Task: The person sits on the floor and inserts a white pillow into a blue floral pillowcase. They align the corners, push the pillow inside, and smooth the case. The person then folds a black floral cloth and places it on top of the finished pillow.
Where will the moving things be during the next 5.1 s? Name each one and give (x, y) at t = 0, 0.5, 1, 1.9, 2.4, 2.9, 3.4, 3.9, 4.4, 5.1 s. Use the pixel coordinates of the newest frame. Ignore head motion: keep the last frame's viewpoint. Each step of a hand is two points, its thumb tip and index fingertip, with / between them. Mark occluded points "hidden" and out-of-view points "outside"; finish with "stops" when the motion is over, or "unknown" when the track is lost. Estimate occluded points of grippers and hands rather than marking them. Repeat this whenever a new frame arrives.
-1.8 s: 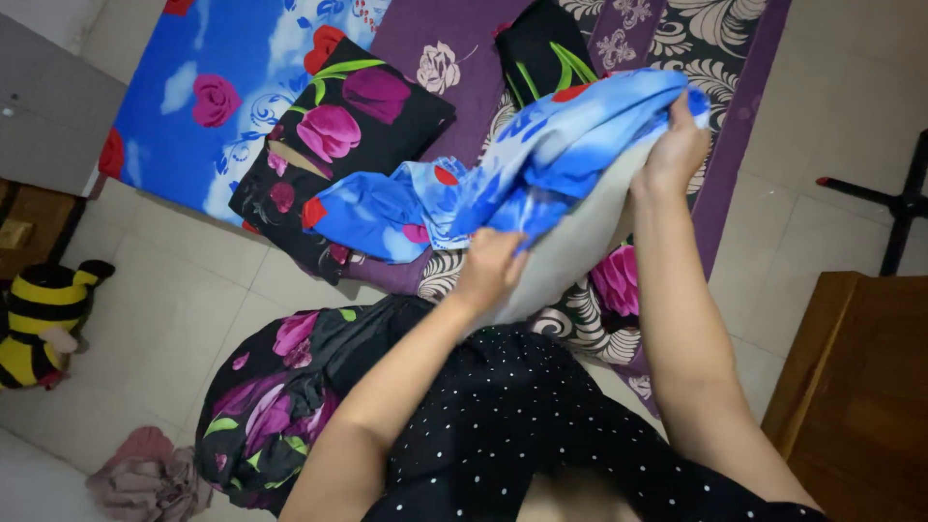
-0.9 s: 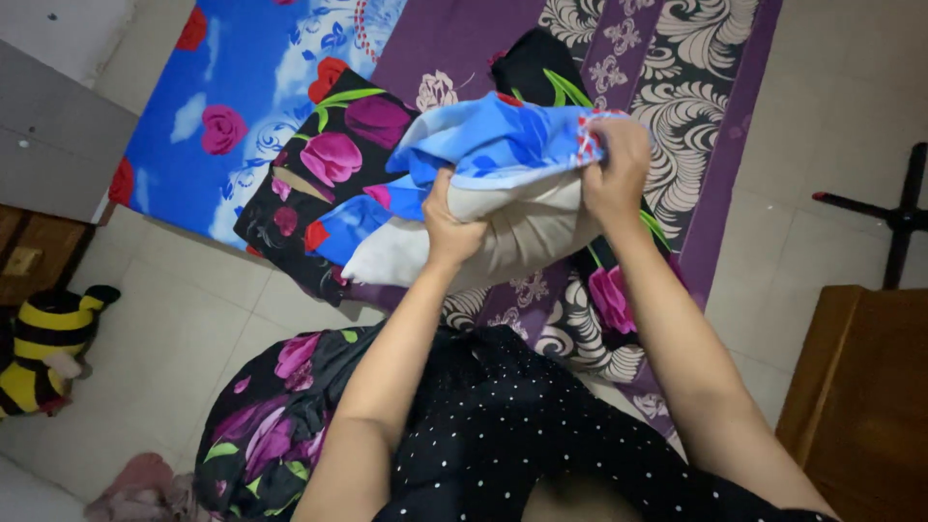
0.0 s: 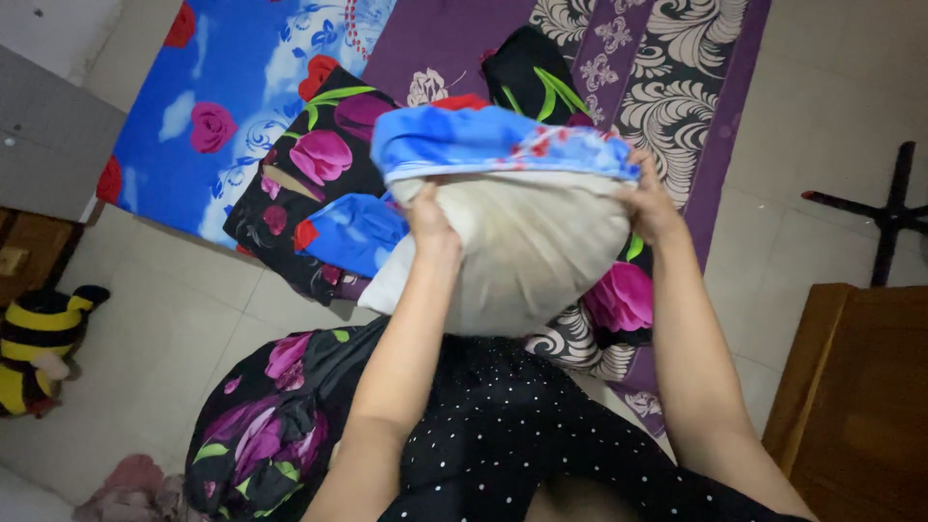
white pillow: (519, 244) (567, 236) (593, 263) (581, 281) (585, 299) (560, 299) (560, 304) (602, 248) (613, 222) (590, 226)
blue and pink floral pillowcase: (500, 142) (525, 162) (542, 165) (529, 143) (527, 166) (533, 138) (523, 152) (562, 130) (508, 174) (498, 191)
left hand: (440, 177)/(441, 160) (486, 198)/(455, 161) (578, 248)/(586, 217) (555, 182)/(556, 131) (589, 255)/(608, 230) (577, 210)/(595, 181) (553, 247)/(569, 228) (454, 228)/(454, 211) (525, 228)/(516, 222) (526, 253)/(523, 252)
right hand: (611, 187)/(630, 162) (592, 188)/(624, 177) (653, 141)/(671, 147) (561, 229)/(593, 163) (579, 203)/(579, 186) (568, 216)/(591, 170) (563, 209)/(565, 192) (674, 151)/(677, 115) (528, 236)/(539, 217) (546, 208)/(548, 198)

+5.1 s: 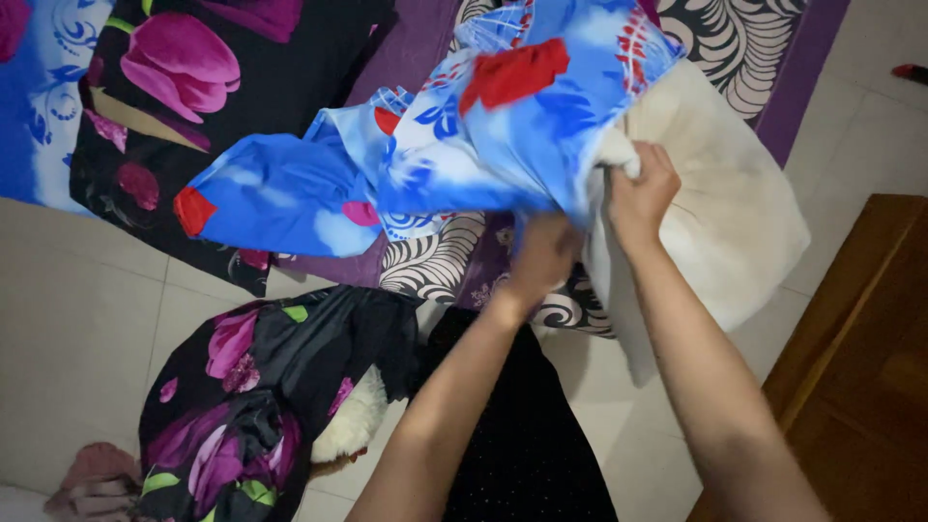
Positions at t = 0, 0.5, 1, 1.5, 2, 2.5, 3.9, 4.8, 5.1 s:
white pillow: (696, 210) (671, 223) (631, 281) (656, 344) (644, 404) (707, 435) outside (716, 290) (760, 281)
blue and pink floral pillowcase: (522, 116) (509, 116) (511, 142) (542, 191) (608, 186) (538, 183) (627, 275) (690, 102) (699, 113)
left hand: (569, 234)/(564, 230) (511, 246)/(499, 238) (518, 207)/(514, 193) (621, 237)/(628, 224) (720, 360)/(707, 327) (647, 210)/(622, 192) (682, 428)/(736, 431) (653, 209)/(668, 182) (721, 243)/(724, 219)
right hand: (613, 165)/(618, 144) (576, 192)/(586, 162) (574, 221)/(587, 176) (614, 301)/(616, 253) (642, 329)/(641, 303) (613, 352)/(611, 323) (694, 419)/(787, 393) (773, 221)/(800, 202) (635, 235)/(672, 202)

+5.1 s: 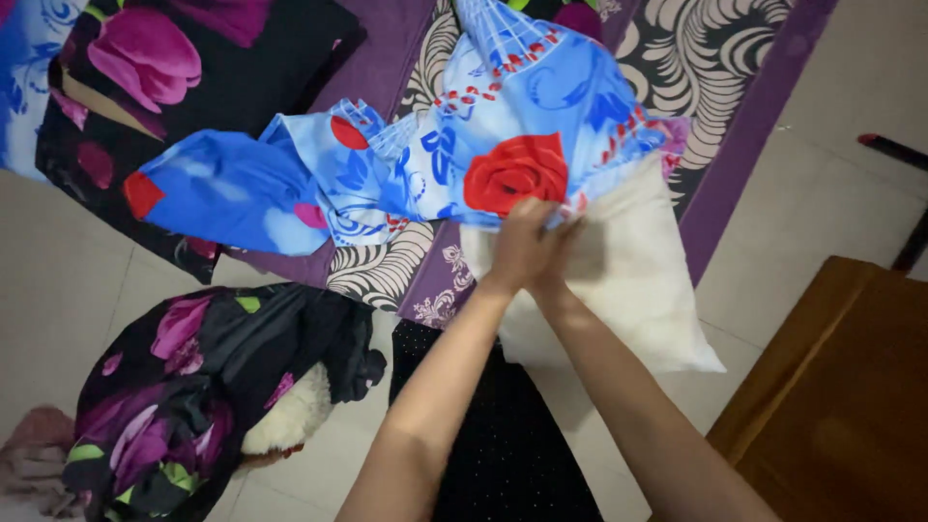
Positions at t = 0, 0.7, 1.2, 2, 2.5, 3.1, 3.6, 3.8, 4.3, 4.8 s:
white pillow: (609, 268) (528, 329) (490, 367) (456, 306) (474, 322) (503, 327) (378, 203) (399, 161) (527, 154) (486, 135)
blue and pink floral pillowcase: (529, 128) (534, 101) (485, 72) (366, 31) (474, 164) (502, 207) (477, 348) (489, 391) (551, 372) (481, 334)
left hand: (556, 224)/(556, 205) (437, 237)/(435, 211) (511, 254)/(419, 129) (290, 234)/(255, 158) (326, 217)/(324, 195) (313, 228)/(323, 199) (287, 204)/(278, 170) (322, 226)/(299, 192) (543, 352)/(541, 305) (482, 257)/(483, 251)
right hand: (519, 232)/(541, 204) (611, 233)/(618, 212) (568, 168)/(583, 145) (656, 125)/(649, 96) (631, 244)/(628, 243) (653, 208)/(637, 202) (521, 228)/(545, 189) (589, 230)/(607, 133) (561, 237)/(567, 194) (562, 283)/(568, 261)

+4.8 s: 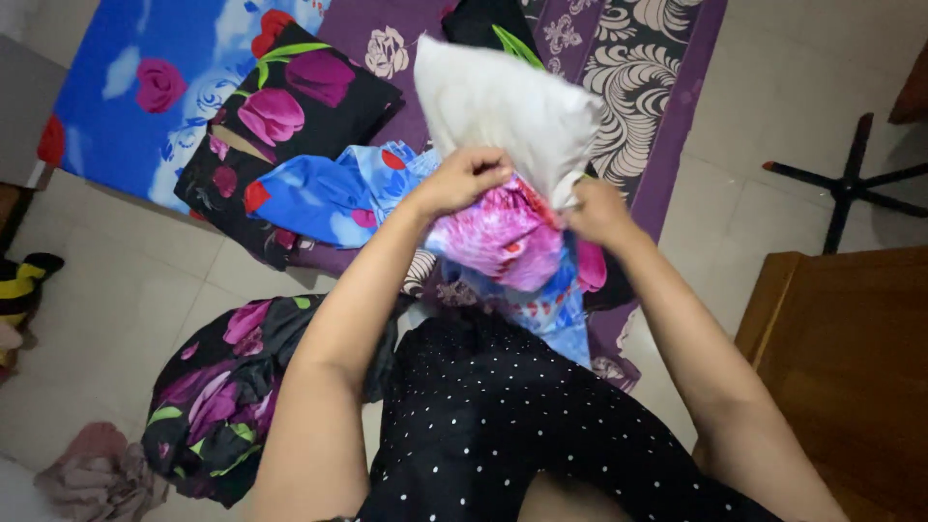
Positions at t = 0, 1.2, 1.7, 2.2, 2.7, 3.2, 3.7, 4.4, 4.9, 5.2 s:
white pillow: (510, 123) (421, 141) (477, 153) (448, 164) (463, 143) (427, 177) (483, 179) (485, 182) (505, 195) (489, 201)
blue and pink floral pillowcase: (508, 246) (479, 267) (520, 271) (507, 276) (530, 258) (493, 283) (526, 284) (488, 292) (461, 273) (391, 194)
left hand: (510, 183)/(510, 184) (496, 189)/(496, 189) (522, 209)/(519, 200) (522, 192)/(531, 201) (489, 178)/(490, 171) (500, 217)/(493, 212) (459, 206)/(473, 173) (479, 208)/(484, 207) (489, 180)/(481, 187) (485, 238)/(478, 232)
right hand: (556, 211)/(559, 199) (501, 241)/(480, 235) (540, 218)/(542, 228) (534, 197)/(518, 199) (560, 207)/(550, 214) (527, 217)/(509, 213) (536, 232)/(524, 230) (521, 241)/(496, 242) (480, 227)/(470, 212) (445, 269)/(440, 246)

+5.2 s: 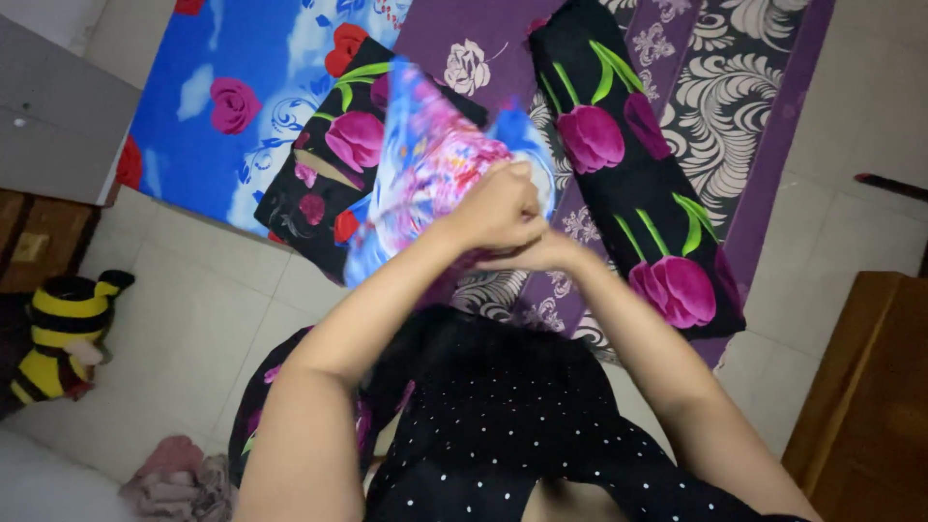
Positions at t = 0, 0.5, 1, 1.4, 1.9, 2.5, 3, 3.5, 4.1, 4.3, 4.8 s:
white pillow: (536, 181) (510, 261) (576, 244) (562, 246) (535, 199) (523, 208) hidden hidden hidden hidden hidden
blue and pink floral pillowcase: (435, 181) (466, 209) (536, 170) (570, 168) (503, 216) (500, 234) (502, 235) (515, 225) (521, 204) (540, 188) (549, 188)
left hand: (539, 225)/(531, 219) (493, 208)/(505, 178) (542, 241)/(554, 216) (473, 190)/(471, 177) (480, 247)/(484, 229) (474, 227)/(473, 224) (504, 221)/(508, 214) (442, 240)/(444, 235) (528, 220)/(530, 193) (531, 194)/(526, 170) (543, 188)/(548, 185)
right hand: (493, 255)/(486, 231) (528, 207)/(541, 169) (603, 146)/(615, 138) (678, 145)/(673, 133) (567, 242)/(568, 235) (539, 236)/(537, 229) (549, 228)/(556, 218) (567, 227)/(573, 218) (556, 219)/(555, 217) (555, 196)/(555, 192) (566, 240)/(568, 230)

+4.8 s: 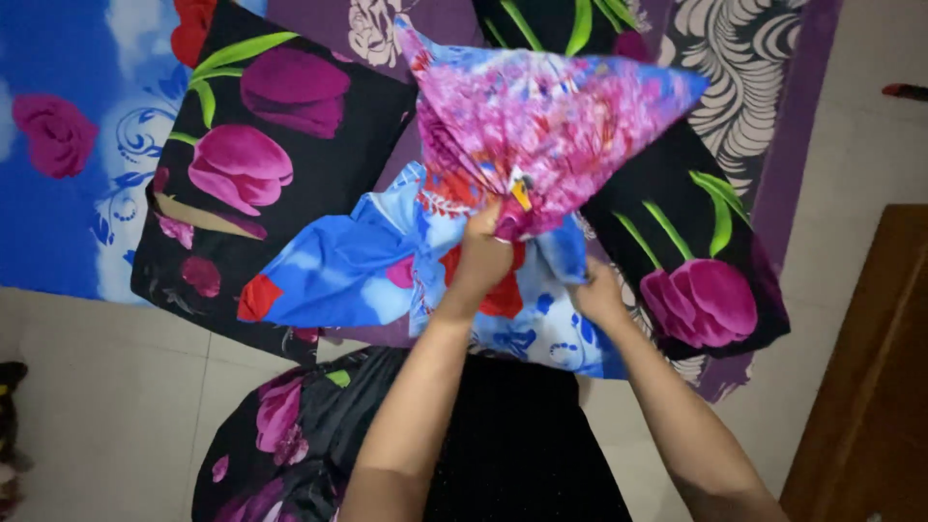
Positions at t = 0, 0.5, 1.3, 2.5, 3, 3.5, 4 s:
blue and pink floral pillowcase: (522, 196) (499, 198) (440, 239) (451, 256) (355, 255) stops
black tulip-print pillow: (261, 174) (261, 174) (261, 174) (261, 174) (261, 174) (223, 270) (193, 258)
left hand: (512, 212)/(519, 204) (400, 283)/(366, 255) (341, 198)/(340, 205) (405, 295)/(382, 279) (334, 378)/(317, 367) (268, 393)/(257, 384) (243, 396)/(190, 397)
right hand: (560, 275)/(560, 253) (505, 352)/(507, 330) (467, 313)/(461, 276) (566, 276)/(591, 254) (381, 385)/(374, 367) (255, 353)/(234, 331) (164, 321)/(183, 314)

